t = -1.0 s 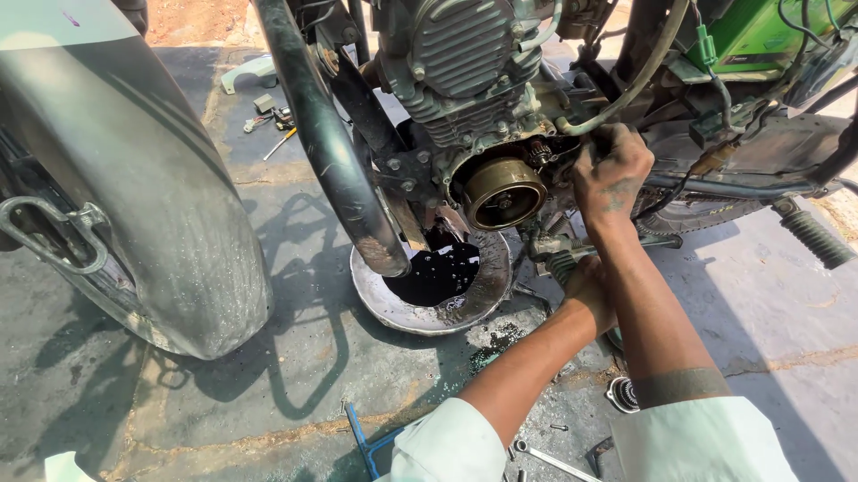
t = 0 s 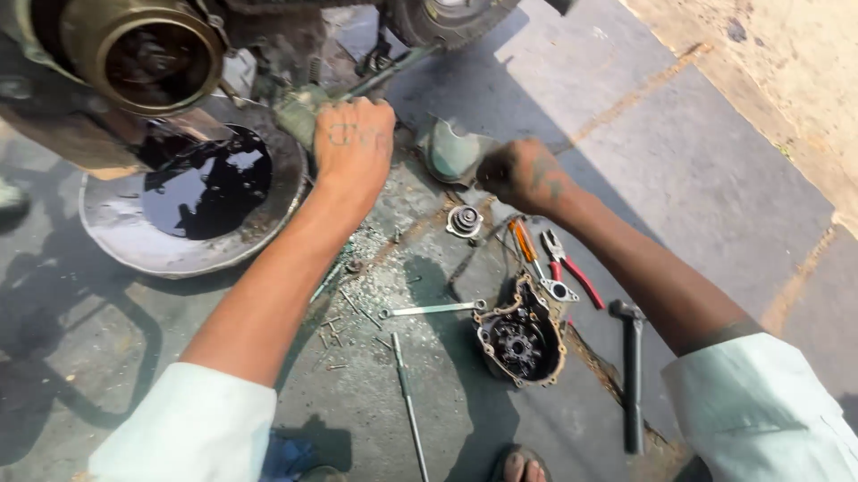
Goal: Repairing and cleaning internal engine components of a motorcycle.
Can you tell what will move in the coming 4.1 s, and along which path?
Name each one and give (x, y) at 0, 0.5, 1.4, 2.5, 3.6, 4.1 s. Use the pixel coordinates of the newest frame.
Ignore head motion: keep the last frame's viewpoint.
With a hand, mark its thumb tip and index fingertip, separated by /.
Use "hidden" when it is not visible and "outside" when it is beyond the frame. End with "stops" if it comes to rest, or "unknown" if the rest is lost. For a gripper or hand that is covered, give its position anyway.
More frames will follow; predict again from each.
left hand: (382, 130)/(380, 131) (493, 314)/(490, 306) (503, 317)/(497, 312) (494, 309)/(491, 310) (505, 312)/(505, 311) (498, 309)/(501, 308)
right hand: (483, 182)/(482, 178) (533, 299)/(534, 293) (533, 288)/(520, 274) (528, 293)/(511, 286) (523, 299)/(525, 296) (521, 301)/(518, 299)

